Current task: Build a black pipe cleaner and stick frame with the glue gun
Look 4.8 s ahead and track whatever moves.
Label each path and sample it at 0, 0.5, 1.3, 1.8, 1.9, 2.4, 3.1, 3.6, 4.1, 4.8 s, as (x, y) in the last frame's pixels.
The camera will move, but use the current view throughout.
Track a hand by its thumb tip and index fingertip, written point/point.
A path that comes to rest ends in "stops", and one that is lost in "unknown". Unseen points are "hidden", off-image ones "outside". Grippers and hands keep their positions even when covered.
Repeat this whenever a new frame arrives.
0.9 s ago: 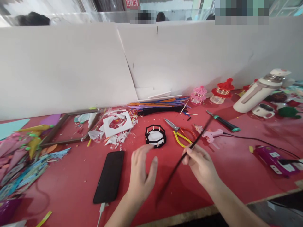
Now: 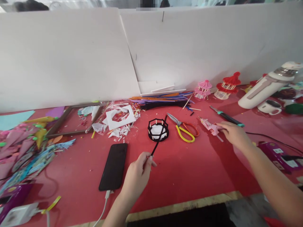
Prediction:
black octagonal pipe cleaner and stick frame: (158, 130) (158, 130) (158, 130) (158, 130) (158, 130) (158, 130) (158, 130) (160, 125) (157, 122) (157, 122)
scissors with yellow and red handles: (183, 128) (183, 128) (187, 130) (170, 159) (169, 158) (166, 155) (189, 174) (201, 178) (198, 173) (201, 174)
long black pipe cleaner: (155, 147) (132, 139) (135, 135) (135, 137) (135, 137) (134, 135) (149, 149) (154, 166) (159, 160) (156, 157)
left hand: (151, 158)/(153, 161) (127, 144)/(130, 143) (131, 137)/(134, 136) (130, 139)/(133, 138) (130, 139)/(133, 138) (130, 137)/(133, 135) (144, 146)/(147, 146) (163, 132)/(153, 115) (162, 160)/(159, 158) (156, 157)/(158, 164)
right hand: (223, 128)/(215, 125) (196, 136)/(193, 131) (182, 137)/(188, 138) (166, 156)/(168, 172) (164, 154)/(166, 169) (163, 152)/(165, 166) (185, 179)/(191, 191) (196, 181)/(204, 194) (190, 175)/(199, 185) (195, 176)/(210, 189)

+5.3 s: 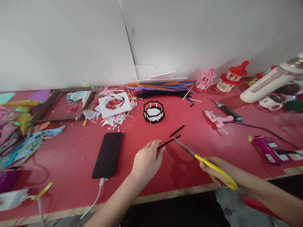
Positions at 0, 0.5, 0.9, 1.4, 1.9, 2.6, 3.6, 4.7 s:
scissors with yellow and red handles: (203, 161) (211, 153) (210, 155) (205, 154) (201, 155) (200, 154) (202, 160) (199, 146)
long black pipe cleaner: (161, 146) (170, 142) (169, 142) (168, 141) (168, 142) (160, 149) (166, 142) (169, 129)
left hand: (161, 148)/(161, 144) (163, 148)/(163, 150) (162, 147)/(162, 148) (163, 146)/(162, 148) (163, 146)/(163, 149) (156, 155)/(158, 152) (161, 146)/(162, 146) (164, 133)/(162, 128)
right hand: (196, 163)/(204, 173) (202, 149)/(212, 161) (205, 155)/(214, 167) (199, 154)/(208, 166) (196, 154)/(204, 165) (193, 158)/(203, 163) (196, 161)/(205, 171) (193, 141)/(199, 157)

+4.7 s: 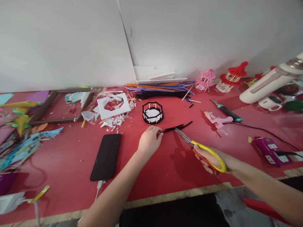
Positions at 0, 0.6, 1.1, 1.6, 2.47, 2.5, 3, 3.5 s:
scissors with yellow and red handles: (198, 148) (198, 147) (190, 149) (190, 149) (193, 156) (193, 156) (192, 159) (193, 155)
long black pipe cleaner: (168, 130) (169, 129) (168, 128) (167, 130) (144, 128) (138, 125) (137, 99) hidden
left hand: (163, 134)/(161, 130) (164, 134)/(161, 130) (163, 135)/(161, 131) (164, 134)/(161, 131) (140, 129)/(141, 130) (135, 127)/(136, 127) (132, 101)/(133, 98) unknown
right hand: (193, 143)/(199, 158) (192, 141)/(199, 158) (183, 145)/(191, 161) (183, 145)/(192, 162) (186, 160)/(198, 164) (187, 159)/(199, 163) (189, 162)/(198, 163) (192, 158)/(200, 159)

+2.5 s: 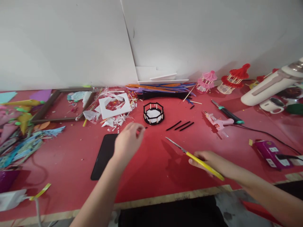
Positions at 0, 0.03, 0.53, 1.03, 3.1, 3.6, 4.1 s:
scissors with yellow and red handles: (193, 158) (194, 157) (192, 161) (193, 156) (201, 153) (194, 148) (190, 147)
long black pipe cleaner: (144, 128) (139, 125) (139, 100) hidden hidden hidden hidden
left hand: (141, 129)/(142, 130) (136, 127)/(137, 128) (133, 101)/(134, 98) unknown
right hand: (186, 161)/(199, 165) (187, 160)/(199, 165) (189, 163)/(198, 164) (192, 159)/(200, 160) (195, 147)/(202, 165) (189, 144)/(196, 159) (185, 144)/(193, 161)

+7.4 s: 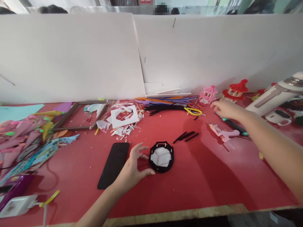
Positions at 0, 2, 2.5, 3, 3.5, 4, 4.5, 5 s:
black octagonal pipe cleaner and stick frame: (161, 157) (172, 156) (172, 156) (170, 154) (178, 168) (182, 170) stops
pink glue gun: (222, 132) hidden (199, 162) (203, 145) (210, 133) (209, 139) stops
short black pipe cleaner piece: (192, 137) hidden hidden hidden hidden (191, 140) (178, 160) (185, 160)
left hand: (154, 169)/(144, 146) (174, 167)/(168, 145) (172, 167)/(168, 146) (176, 176)/(164, 143) (177, 189)/(165, 153) (178, 199)/(166, 154) (171, 162)/(171, 160) (170, 162)/(170, 165)

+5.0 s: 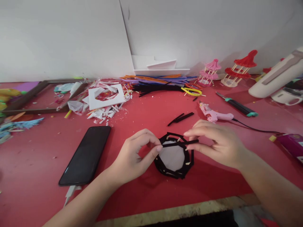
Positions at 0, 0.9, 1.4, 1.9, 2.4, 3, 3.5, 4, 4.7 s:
pink glue gun: (214, 114) (214, 114) (214, 114) (214, 114) (214, 114) (214, 114) (212, 114) (218, 122) (233, 143)
short black pipe cleaner piece: (180, 144) (178, 152) (176, 152) (176, 152) (176, 152) (177, 152) stops
left hand: (160, 146)/(159, 151) (158, 150)/(158, 153) (156, 155)/(158, 159) stops
right hand: (188, 146)/(185, 139) (198, 153)/(198, 155) (197, 150)/(197, 151) (197, 149)/(198, 152) (197, 149)/(198, 153) (210, 129)/(208, 126) (221, 119)/(213, 111) unknown

